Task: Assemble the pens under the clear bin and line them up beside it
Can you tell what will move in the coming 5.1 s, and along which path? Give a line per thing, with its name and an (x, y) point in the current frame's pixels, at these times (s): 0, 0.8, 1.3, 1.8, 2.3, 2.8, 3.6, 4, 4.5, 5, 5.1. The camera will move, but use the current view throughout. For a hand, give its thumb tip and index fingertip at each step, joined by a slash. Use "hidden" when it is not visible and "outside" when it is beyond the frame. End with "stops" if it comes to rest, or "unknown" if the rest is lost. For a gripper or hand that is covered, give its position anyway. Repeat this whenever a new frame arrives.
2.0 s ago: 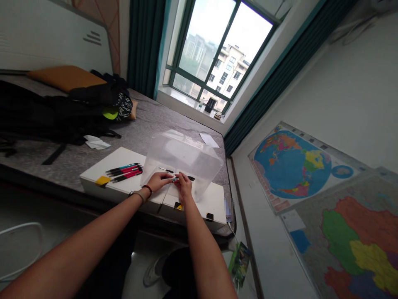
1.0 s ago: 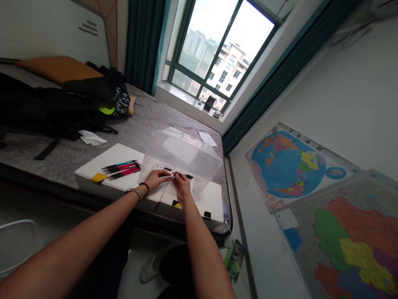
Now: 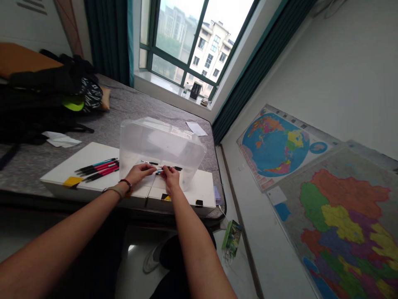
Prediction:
black pen: hidden hidden hidden hidden (158, 164) (155, 163) (149, 163) (151, 163) stops
left hand: (156, 170)/(156, 168) (156, 172)/(157, 166) (157, 172)/(157, 167) (159, 173)/(158, 171) (159, 170)/(156, 173) (154, 169)/(149, 174) stops
right hand: (165, 166)/(166, 167) (167, 167)/(167, 165) (165, 168)/(165, 166) (164, 168)/(163, 168) (159, 171)/(161, 171) (155, 175)/(156, 182) (173, 169)/(171, 167) (170, 167)/(169, 168) (165, 169)/(166, 170) (164, 156)/(163, 156) (162, 155)/(161, 155)

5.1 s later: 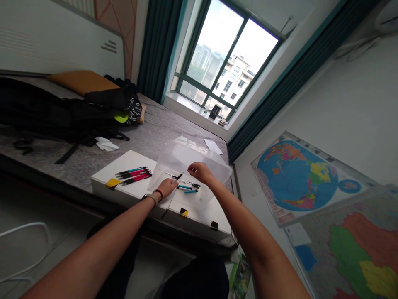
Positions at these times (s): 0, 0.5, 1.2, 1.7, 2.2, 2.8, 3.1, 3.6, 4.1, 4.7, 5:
left hand: (178, 183)/(172, 188) (178, 184)/(172, 188) (178, 183)/(173, 189) (179, 185)/(174, 190) (179, 184)/(174, 191) (179, 179)/(179, 189) (180, 178)/(182, 182) (182, 179)/(183, 182) (181, 178)/(183, 179) (183, 185)/(181, 187) (182, 184)/(181, 186)
right hand: (190, 172)/(188, 171) (185, 174)/(183, 175) (181, 174)/(185, 177) (182, 176)/(185, 179) (183, 175)/(187, 181) (189, 193)/(188, 195) stops

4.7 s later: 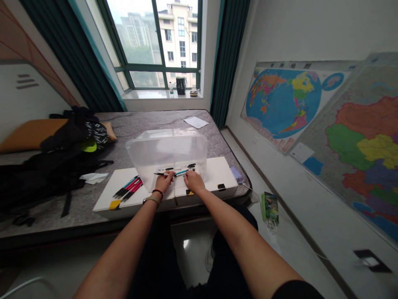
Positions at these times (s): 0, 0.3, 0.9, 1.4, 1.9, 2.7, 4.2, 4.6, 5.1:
right hand: (186, 176)/(186, 176) (185, 176)/(186, 176) (190, 166)/(188, 162) (191, 168)/(189, 168) (189, 162)/(187, 163) (180, 168)/(179, 168) (180, 177)/(181, 176) stops

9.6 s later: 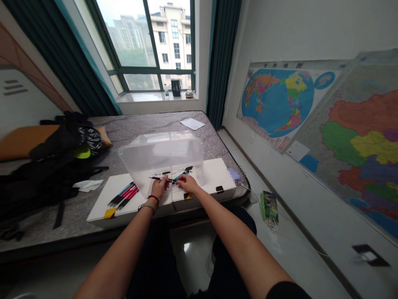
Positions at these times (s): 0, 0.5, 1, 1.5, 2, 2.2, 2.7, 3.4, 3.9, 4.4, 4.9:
black pen: (162, 179) (161, 179) (162, 179) (162, 177) (140, 195) (121, 212) (106, 192) (117, 184) (120, 189) stops
left hand: (168, 175)/(171, 183) (168, 176)/(171, 183) (168, 176)/(171, 184) (167, 173)/(171, 177) (146, 198)/(145, 207) (128, 201)/(126, 213) (109, 186)/(107, 191) (117, 190)/(118, 190) (114, 190)/(117, 185) (162, 208)/(163, 193) (169, 205)/(174, 185)
right hand: (177, 183)/(177, 181) (177, 182)/(177, 183) (179, 181)/(178, 181) (179, 189)/(178, 190) (180, 189)/(181, 189) (179, 188)/(181, 189) (179, 187)/(181, 188) (180, 187)/(181, 188) (180, 188)/(182, 187) (180, 187)/(182, 186) (178, 181)/(176, 182)

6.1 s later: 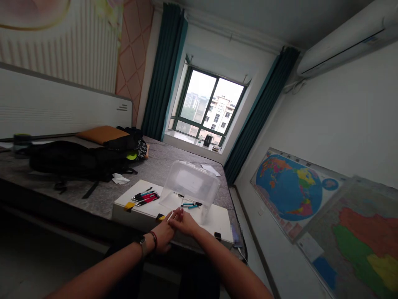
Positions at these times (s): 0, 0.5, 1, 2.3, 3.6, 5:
left hand: (169, 248)/(185, 220) (193, 212)/(196, 200) unknown
right hand: (171, 223)/(171, 219) (175, 242)/(182, 208) (182, 236)/(185, 205) (191, 208)/(190, 210) stops

